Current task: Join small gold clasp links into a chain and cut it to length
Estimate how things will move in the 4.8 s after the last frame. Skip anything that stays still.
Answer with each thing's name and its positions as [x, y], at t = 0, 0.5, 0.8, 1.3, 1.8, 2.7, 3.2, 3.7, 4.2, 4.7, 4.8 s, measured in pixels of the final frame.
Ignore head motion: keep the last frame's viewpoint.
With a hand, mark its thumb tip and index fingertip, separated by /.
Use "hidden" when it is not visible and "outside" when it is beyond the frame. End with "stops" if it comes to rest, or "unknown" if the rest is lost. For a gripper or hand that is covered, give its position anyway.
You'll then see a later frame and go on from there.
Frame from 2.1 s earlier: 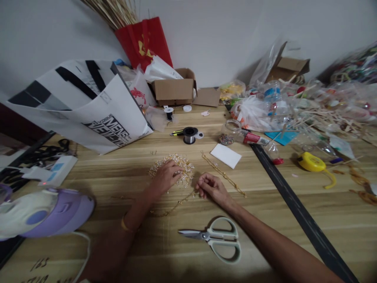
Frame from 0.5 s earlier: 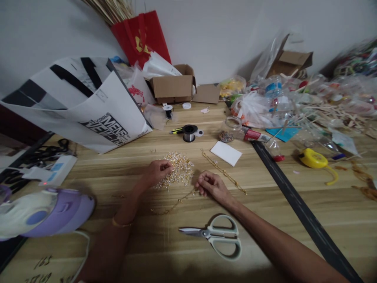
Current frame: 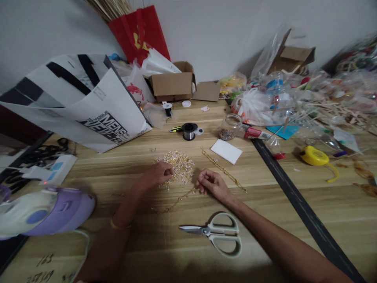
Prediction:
left hand: [171, 175]/[172, 178] [173, 169]/[173, 172] [169, 165]/[170, 164] [171, 166]/[172, 163] [172, 166]/[173, 164] [175, 169]/[177, 171] [178, 168]/[178, 172] [175, 167]/[173, 167] [174, 167]/[173, 168] [171, 173]/[173, 175] [171, 173]/[173, 175]

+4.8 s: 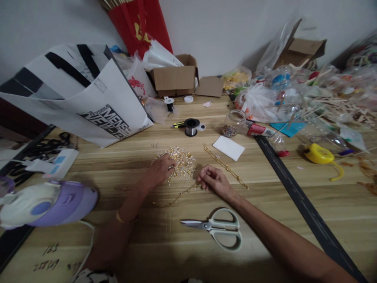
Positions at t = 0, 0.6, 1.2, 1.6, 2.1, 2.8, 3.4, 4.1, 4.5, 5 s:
left hand: [173, 168]/[175, 170] [173, 164]/[174, 163] [169, 169]/[170, 173] [169, 167]/[171, 168] [170, 168]/[168, 173] [170, 168]/[170, 172] [169, 166]/[173, 166] [175, 166]/[177, 168] [172, 162]/[171, 163] [171, 167]/[170, 169]

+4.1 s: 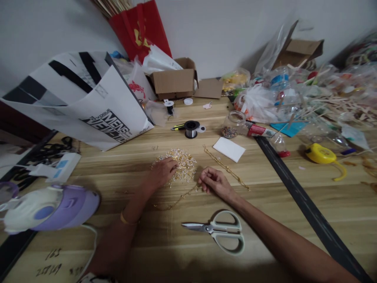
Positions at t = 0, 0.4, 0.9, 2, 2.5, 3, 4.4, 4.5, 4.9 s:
left hand: [176, 169]/[177, 171] [172, 164]/[172, 166] [172, 169]/[170, 172] [177, 167]/[177, 170] [180, 167]/[179, 170] [173, 166]/[174, 167] [183, 160]/[185, 162] [182, 160]/[183, 161] [179, 163]/[179, 163]

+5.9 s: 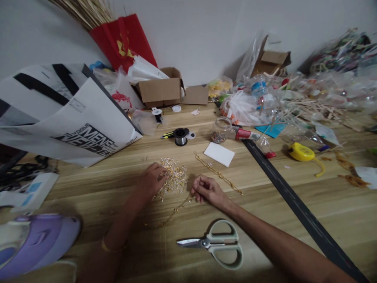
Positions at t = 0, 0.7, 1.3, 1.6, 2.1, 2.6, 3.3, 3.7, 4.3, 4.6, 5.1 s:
left hand: [168, 175]/[168, 173] [167, 176]/[169, 175] [163, 173]/[165, 170] [166, 172]/[168, 170] [163, 190]/[167, 179] unknown

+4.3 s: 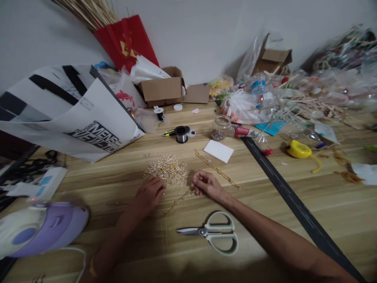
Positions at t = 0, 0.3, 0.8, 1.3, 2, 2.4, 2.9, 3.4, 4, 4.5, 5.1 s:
left hand: [164, 187]/[164, 192] [165, 189]/[164, 192] [167, 190]/[165, 197] [162, 185]/[162, 188] [163, 190]/[162, 196] [145, 180]/[145, 179] [128, 185]/[132, 182] [160, 197]/[160, 200] [149, 190]/[150, 188] [159, 177]/[161, 174] [166, 173]/[169, 171]

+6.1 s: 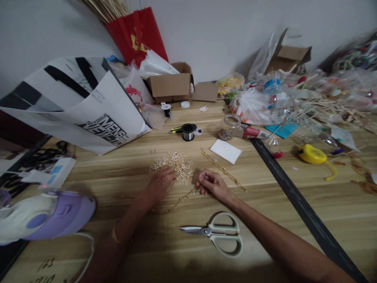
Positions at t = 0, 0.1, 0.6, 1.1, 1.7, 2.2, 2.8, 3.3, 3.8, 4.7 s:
gold clasp-link chain: [176, 204] [176, 204] [175, 204] [175, 204] [175, 203] [175, 204] [190, 191] [176, 196] [192, 188] [181, 191]
left hand: [176, 178]/[175, 184] [175, 178]/[175, 183] [174, 177]/[173, 179] [175, 179]/[175, 177] [172, 182]/[176, 180] [173, 185]/[178, 186] [187, 199]/[184, 203] [177, 185]/[175, 191] [190, 197]/[187, 201] [177, 193]/[175, 197]

